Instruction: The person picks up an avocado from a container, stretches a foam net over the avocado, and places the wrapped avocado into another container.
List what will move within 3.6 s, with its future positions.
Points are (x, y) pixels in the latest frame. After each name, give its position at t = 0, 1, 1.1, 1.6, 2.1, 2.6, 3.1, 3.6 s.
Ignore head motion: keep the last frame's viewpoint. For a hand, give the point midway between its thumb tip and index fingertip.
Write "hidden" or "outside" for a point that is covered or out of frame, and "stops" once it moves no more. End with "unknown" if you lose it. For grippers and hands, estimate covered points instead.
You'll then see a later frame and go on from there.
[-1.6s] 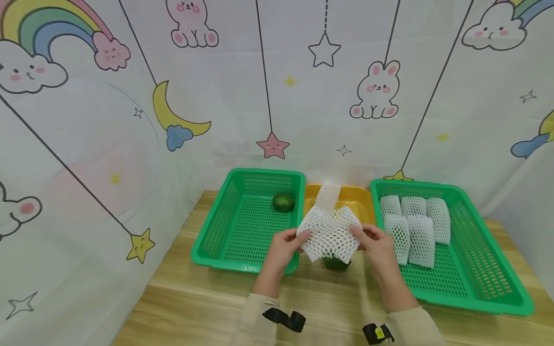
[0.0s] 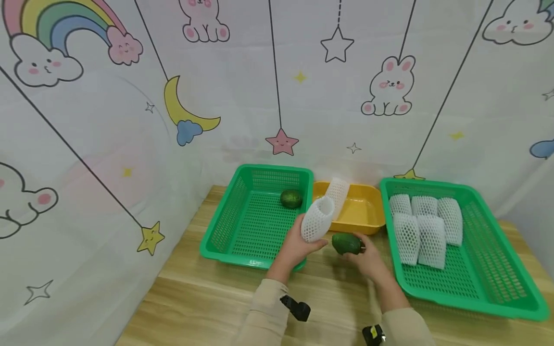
green avocado: (347, 243) (341, 208) (337, 208) (327, 218) (323, 217) stops
right hand: (345, 239) (340, 205) (337, 204) (323, 218) (320, 219) (316, 222) (322, 220) (329, 221)

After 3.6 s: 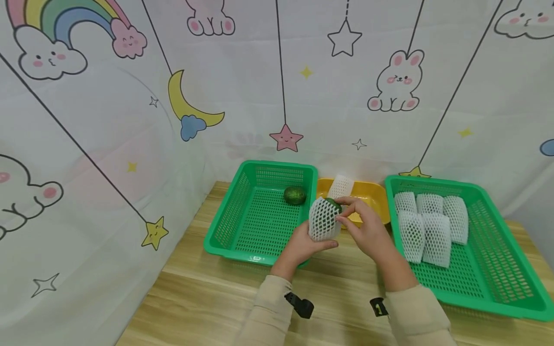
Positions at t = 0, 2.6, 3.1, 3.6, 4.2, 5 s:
green avocado: (326, 213) hidden (468, 242) stops
white foam net: (325, 220) hidden (469, 242) stops
green avocado: (295, 195) (295, 195) (295, 195) (295, 195) (295, 201) (309, 199)
left hand: (327, 228) (305, 240) (306, 240) (291, 183) (291, 198) (305, 196)

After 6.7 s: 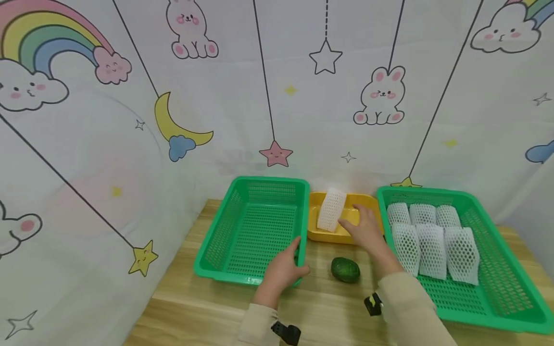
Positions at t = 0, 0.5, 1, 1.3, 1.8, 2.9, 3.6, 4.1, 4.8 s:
green avocado: (345, 270) (345, 270) (345, 270) (345, 270) (345, 270) (347, 209) (328, 229) (321, 234) (318, 232)
white foam net: (332, 210) (327, 212) (330, 209) (327, 227) (345, 241) (316, 235) (315, 238) (311, 243) (317, 238)
left hand: (297, 250) (298, 251) (299, 250) (301, 235) (323, 241) (312, 239) stops
right hand: (344, 214) (330, 216) (317, 215) (331, 219) (350, 241) (345, 207) (323, 225) (315, 234) (318, 238)

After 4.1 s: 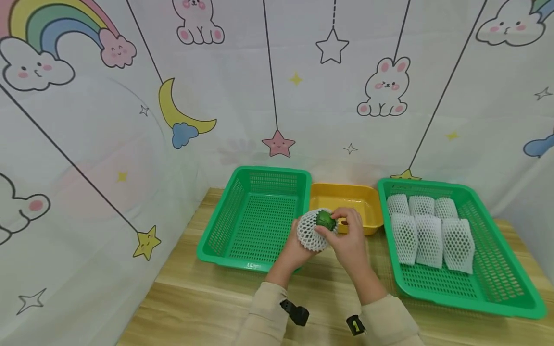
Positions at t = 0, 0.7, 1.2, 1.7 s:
green avocado: (324, 222) (321, 220) (351, 245) hidden
white foam net: (313, 232) (320, 226) (350, 245) hidden
left hand: (315, 228) (317, 227) (342, 244) (325, 240)
right hand: (318, 222) (320, 226) (343, 235) unknown

